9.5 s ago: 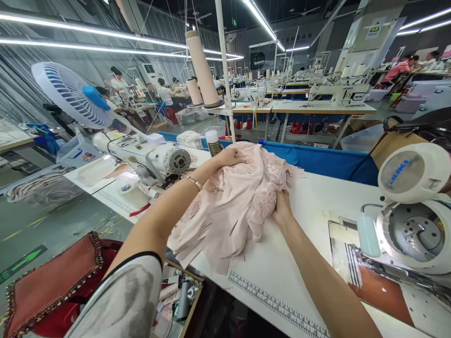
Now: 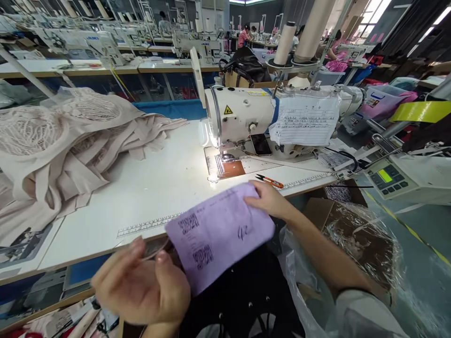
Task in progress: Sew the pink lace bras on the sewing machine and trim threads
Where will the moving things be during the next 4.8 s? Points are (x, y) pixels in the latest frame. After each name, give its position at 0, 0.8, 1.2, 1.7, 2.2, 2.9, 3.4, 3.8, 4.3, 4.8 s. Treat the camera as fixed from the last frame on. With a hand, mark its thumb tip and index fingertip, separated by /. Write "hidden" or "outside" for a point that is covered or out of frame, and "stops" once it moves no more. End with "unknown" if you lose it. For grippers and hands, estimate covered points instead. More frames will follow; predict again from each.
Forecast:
purple paper ticket with QR codes: (220, 235) (218, 194) (206, 196) (198, 204) (206, 197) (220, 193) (220, 190) (218, 196) (229, 206) (229, 206)
black smartphone: (261, 145) (261, 145) (261, 145) (261, 145) (261, 145) (261, 145) (256, 140) (244, 184) (195, 183) (199, 184)
left hand: (177, 245)/(158, 239) (220, 229)/(216, 211) outside outside outside (224, 221)/(229, 203) (220, 192)/(221, 195) (213, 185)/(222, 186) (182, 183)/(198, 172) (184, 184)/(198, 174)
right hand: (244, 198)/(248, 199) (216, 200)/(207, 193) (203, 209)/(207, 189) (208, 211)/(199, 190) (212, 204)/(204, 186) (254, 157)/(251, 152) (246, 144)/(259, 135) (242, 195)/(250, 172) (207, 192)/(209, 171) (205, 205)/(208, 170)

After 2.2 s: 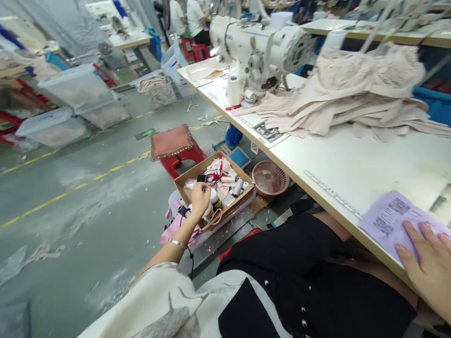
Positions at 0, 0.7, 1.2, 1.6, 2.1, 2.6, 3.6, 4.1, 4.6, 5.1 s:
purple paper ticket with QR codes: (405, 230) (436, 250) (440, 248) (449, 256) outside outside outside outside outside (450, 286)
black smartphone: outside outside outside outside (431, 211) (430, 217) (450, 224) (449, 227) (424, 236) (441, 274)
left hand: (206, 188)/(206, 190) (389, 268)/(429, 270) (429, 246)/(422, 249) outside (399, 192)/(437, 204) (402, 197)/(437, 206) outside (443, 207)/outside (415, 205)/(442, 224) (423, 231)/outside
right hand: (394, 240)/(400, 215) outside outside outside outside (417, 241)/outside outside outside outside/(441, 235) (442, 240)/(426, 232)

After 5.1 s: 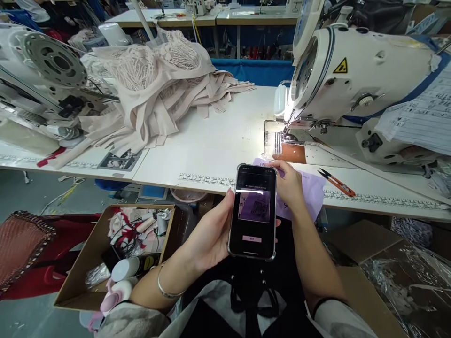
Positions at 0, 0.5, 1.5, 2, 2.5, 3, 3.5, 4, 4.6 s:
black smartphone: (254, 212) (258, 217) (265, 210) (264, 169) (266, 170) (264, 170) (262, 167) (265, 170) (267, 171)
left hand: (234, 188)/(271, 204) (239, 189)/(275, 197) (243, 184)/(278, 192) (250, 157)/(270, 159) (251, 159)/(268, 159) (249, 159)/(266, 158) (245, 158)/(264, 157) (251, 156)/(268, 161) (262, 155)/(271, 163)
right hand: (271, 167)/(265, 166) (271, 166)/(265, 167) (284, 158)/(281, 158) (293, 159)/(276, 162) (279, 163)/(274, 165) (279, 166)/(272, 161) (262, 181)/(265, 154) (268, 170)/(268, 160) (270, 169)/(268, 161)

